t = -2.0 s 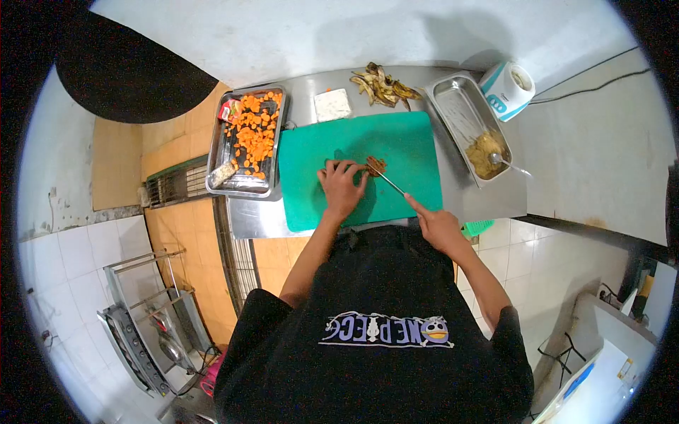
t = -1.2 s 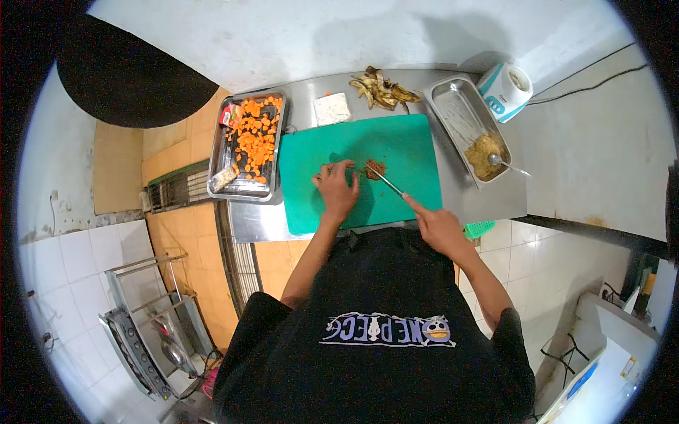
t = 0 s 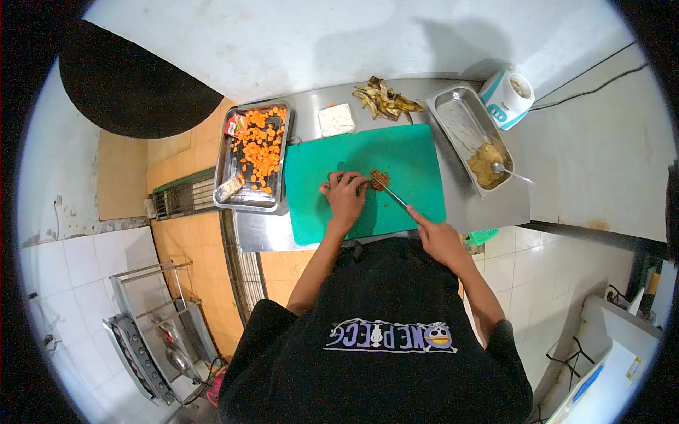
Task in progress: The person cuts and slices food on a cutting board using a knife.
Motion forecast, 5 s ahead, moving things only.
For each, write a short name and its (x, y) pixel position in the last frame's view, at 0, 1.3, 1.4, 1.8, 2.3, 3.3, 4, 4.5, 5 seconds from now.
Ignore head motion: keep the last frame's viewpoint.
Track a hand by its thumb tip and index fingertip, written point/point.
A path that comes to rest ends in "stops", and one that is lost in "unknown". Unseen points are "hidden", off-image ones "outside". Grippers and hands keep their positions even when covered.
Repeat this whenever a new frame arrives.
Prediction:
left hand: (363, 186)/(365, 181) (368, 185)/(368, 177) (365, 182)/(366, 175) (359, 186)/(355, 178) (353, 188)/(350, 179) (347, 189)/(337, 178) (350, 194)/(345, 181) (361, 194)/(357, 175) (362, 198)/(359, 188)

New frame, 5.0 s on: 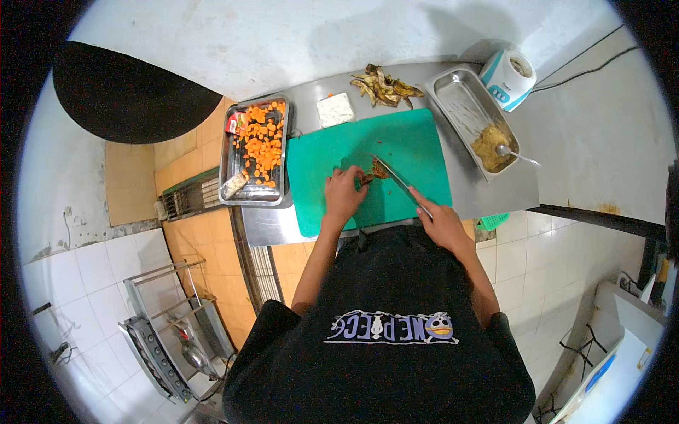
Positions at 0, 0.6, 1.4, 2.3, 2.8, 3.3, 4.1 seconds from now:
kitchen knife: (400, 181) (400, 181) (399, 183) (398, 184) (397, 184) (386, 176) (372, 163)
right hand: (419, 211)/(411, 188) (420, 211)/(413, 187) (419, 213)/(411, 190) (416, 212)/(409, 189) (417, 212)/(409, 189) (408, 209)/(398, 183) (391, 198)/(384, 170)

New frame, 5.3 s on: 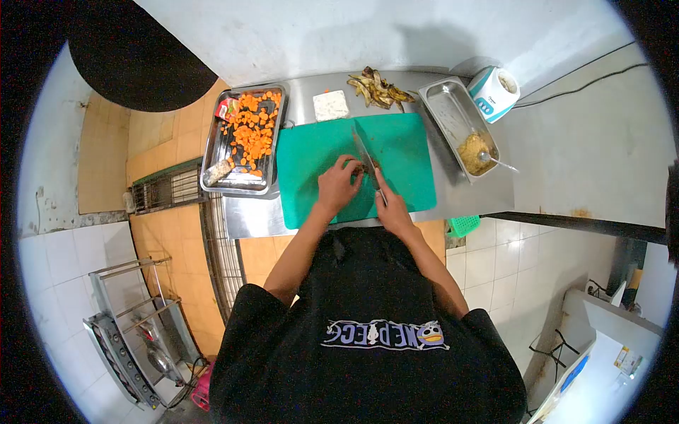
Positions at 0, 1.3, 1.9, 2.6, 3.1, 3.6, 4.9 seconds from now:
kitchen knife: (369, 162) (384, 174) (385, 179) (389, 181) (393, 187) (392, 190) (398, 200)
left hand: (361, 178)/(358, 167) (379, 195)/(381, 166) (376, 190)/(378, 164) (375, 187)/(376, 162) (377, 187)/(379, 161) (374, 186)/(375, 161) (378, 181)/(374, 154)
right hand: (376, 195)/(377, 167) (389, 197)/(392, 173) (391, 204)/(393, 178) (397, 207)/(395, 182) (403, 215)/(401, 189) (403, 218)/(400, 192) (409, 228)/(405, 201)

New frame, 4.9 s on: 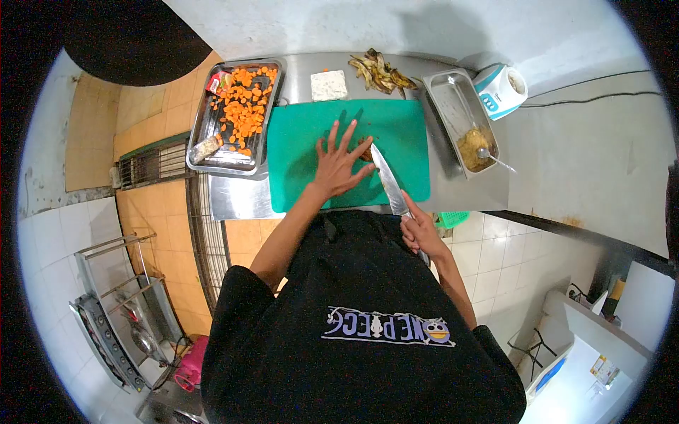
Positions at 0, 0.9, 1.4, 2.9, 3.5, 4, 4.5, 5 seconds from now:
kitchen knife: (393, 191) (383, 186) (384, 182) (389, 179) (393, 170) (392, 172) (380, 164) (383, 172)
left hand: (373, 169)/(371, 140) (312, 134)/(364, 132) (309, 136)/(362, 133) (317, 140)/(362, 138) (367, 152)/(362, 128) (390, 190)/(392, 156) (392, 200)/(400, 168) unknown
right hand: (402, 220)/(400, 193) (395, 217)/(392, 190) (395, 215)/(393, 188) (400, 213)/(398, 188) (406, 203)/(406, 179) (403, 209)/(397, 186) (391, 204)/(400, 189) (391, 206)/(399, 196)

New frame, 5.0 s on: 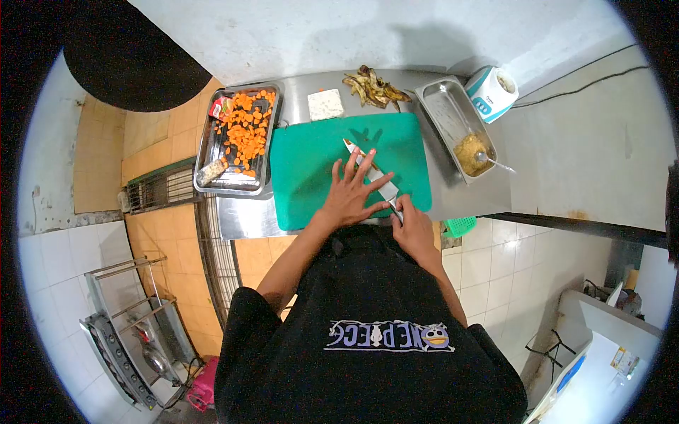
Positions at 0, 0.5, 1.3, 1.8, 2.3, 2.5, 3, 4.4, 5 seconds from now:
kitchen knife: (382, 183) (386, 187) (388, 185) (394, 188) (404, 190) (393, 193) (384, 197) (401, 194) (386, 171)
right hand: (393, 216)/(400, 206) (400, 219)/(405, 211) (406, 218)/(411, 214) (412, 223)/(417, 217) (414, 228)/(419, 211) (407, 226)/(409, 210) (400, 226)/(401, 209) (418, 221)/(412, 213) (398, 192)/(388, 183)

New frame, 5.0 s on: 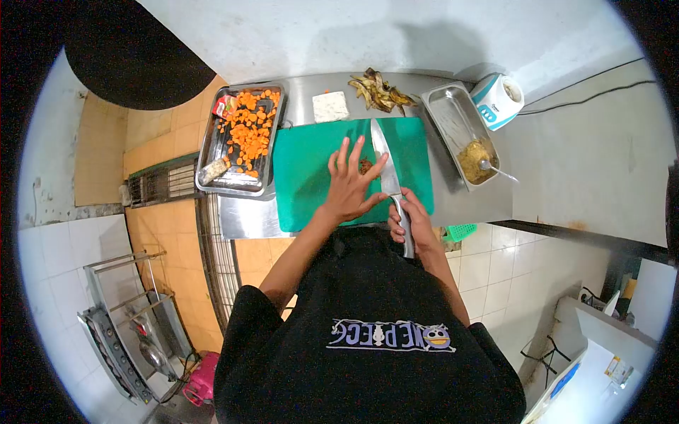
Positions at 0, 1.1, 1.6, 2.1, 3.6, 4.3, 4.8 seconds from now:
left hand: (389, 193)/(386, 157) (387, 194)/(382, 163) (387, 185)/(380, 156) (384, 168)/(378, 143) (393, 204)/(390, 173) (396, 211)/(393, 178) (392, 209)/(385, 179)
right hand: (401, 199)/(392, 190) (397, 200)/(393, 192) (399, 204)/(395, 195) (402, 208)/(399, 198) (397, 216)/(404, 190) (387, 209)/(390, 189) (385, 215)/(386, 195)

